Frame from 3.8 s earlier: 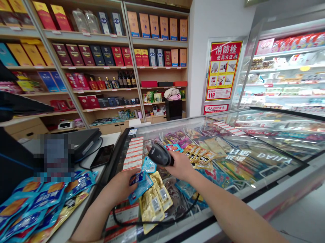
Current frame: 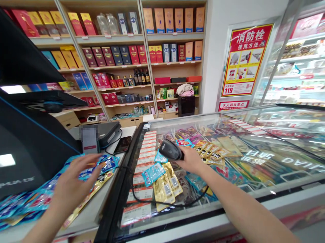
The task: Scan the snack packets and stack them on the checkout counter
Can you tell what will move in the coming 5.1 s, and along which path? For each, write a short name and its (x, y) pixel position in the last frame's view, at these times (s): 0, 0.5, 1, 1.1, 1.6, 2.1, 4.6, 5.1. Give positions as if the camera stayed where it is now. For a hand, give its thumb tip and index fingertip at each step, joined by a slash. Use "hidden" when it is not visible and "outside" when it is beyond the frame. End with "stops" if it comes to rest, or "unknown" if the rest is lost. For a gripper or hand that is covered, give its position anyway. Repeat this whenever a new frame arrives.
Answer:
black barcode scanner: (171, 151) (169, 150) (169, 151) (167, 153) (167, 157) (167, 158) (174, 151) (175, 150)
small blue snack packet: (153, 173) (154, 172) (145, 152) (145, 154) (144, 155) (143, 156) hidden hidden
right hand: (174, 160)/(174, 154) (175, 160)/(173, 154) (174, 161)/(173, 155) (174, 163)/(173, 157) (174, 166)/(173, 160) (174, 166)/(173, 161) (178, 160)/(176, 155) (177, 158)/(177, 153)

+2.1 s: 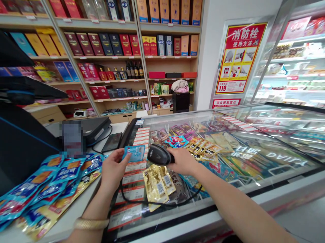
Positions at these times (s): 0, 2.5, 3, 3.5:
black barcode scanner: (160, 156) (167, 149) stops
right hand: (167, 164)/(166, 159) (172, 158)/(170, 152) (171, 155)/(170, 151) (169, 156)/(169, 150)

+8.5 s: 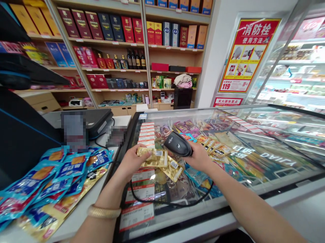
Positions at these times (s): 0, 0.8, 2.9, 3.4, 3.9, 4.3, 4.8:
gold snack packet: (153, 158) (154, 144) hidden hidden hidden hidden hidden
left hand: (157, 156)/(151, 155) (154, 148)/(144, 148) unknown

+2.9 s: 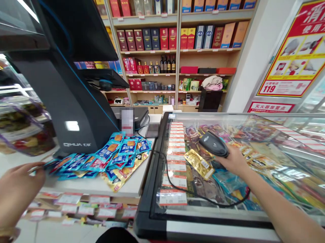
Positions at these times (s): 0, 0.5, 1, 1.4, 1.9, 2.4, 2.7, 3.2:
gold snack packet: (199, 164) (199, 164) (199, 164) (199, 161) (199, 162) (185, 134) (182, 133) (181, 133)

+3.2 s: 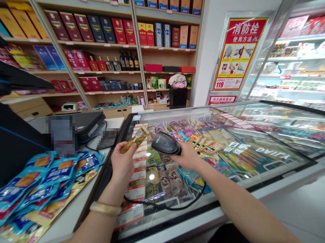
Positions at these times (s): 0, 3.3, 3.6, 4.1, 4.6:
black barcode scanner: (166, 144) (180, 127) (178, 129) (172, 134) (168, 142)
blue and red snack packet: hidden hidden (172, 147) (163, 153) (138, 141)
blue and red snack packet: (176, 136) hidden (175, 152) (163, 158) (155, 159)
blue snack packet with dark label: hidden hidden (178, 154) (168, 160) (165, 162)
right hand: (171, 156)/(166, 150) (179, 137)/(179, 134) (178, 139)/(178, 135) (173, 145)/(174, 141) (171, 152)/(170, 148)

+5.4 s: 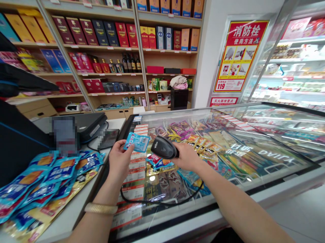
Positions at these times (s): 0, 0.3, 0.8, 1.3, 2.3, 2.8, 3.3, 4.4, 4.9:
black barcode scanner: (164, 148) (164, 148) (166, 147) (167, 147) (169, 140) (167, 141) (166, 144) (163, 150) (165, 148)
blue and red snack packet: (137, 142) (136, 143) (77, 162) (31, 174) hidden hidden hidden hidden hidden
blue and red snack packet: (154, 160) (154, 160) (154, 160) (154, 160) (156, 157) (155, 158) (137, 147) (134, 145) (107, 144)
left hand: (135, 144)/(127, 142) (135, 144)/(127, 142) (82, 165)/(78, 159) (30, 171)/(33, 173) (154, 159)/(154, 152) (154, 159)/(157, 155) (139, 150)/(135, 148) (135, 146)/(132, 147) (111, 147)/(106, 141)
right hand: (170, 158)/(169, 152) (170, 158)/(168, 152) (172, 157)/(171, 153) (172, 157)/(170, 151) (172, 151)/(171, 145) (171, 151)/(171, 147) (171, 154)/(170, 149) (170, 159)/(169, 155) (170, 158)/(170, 153)

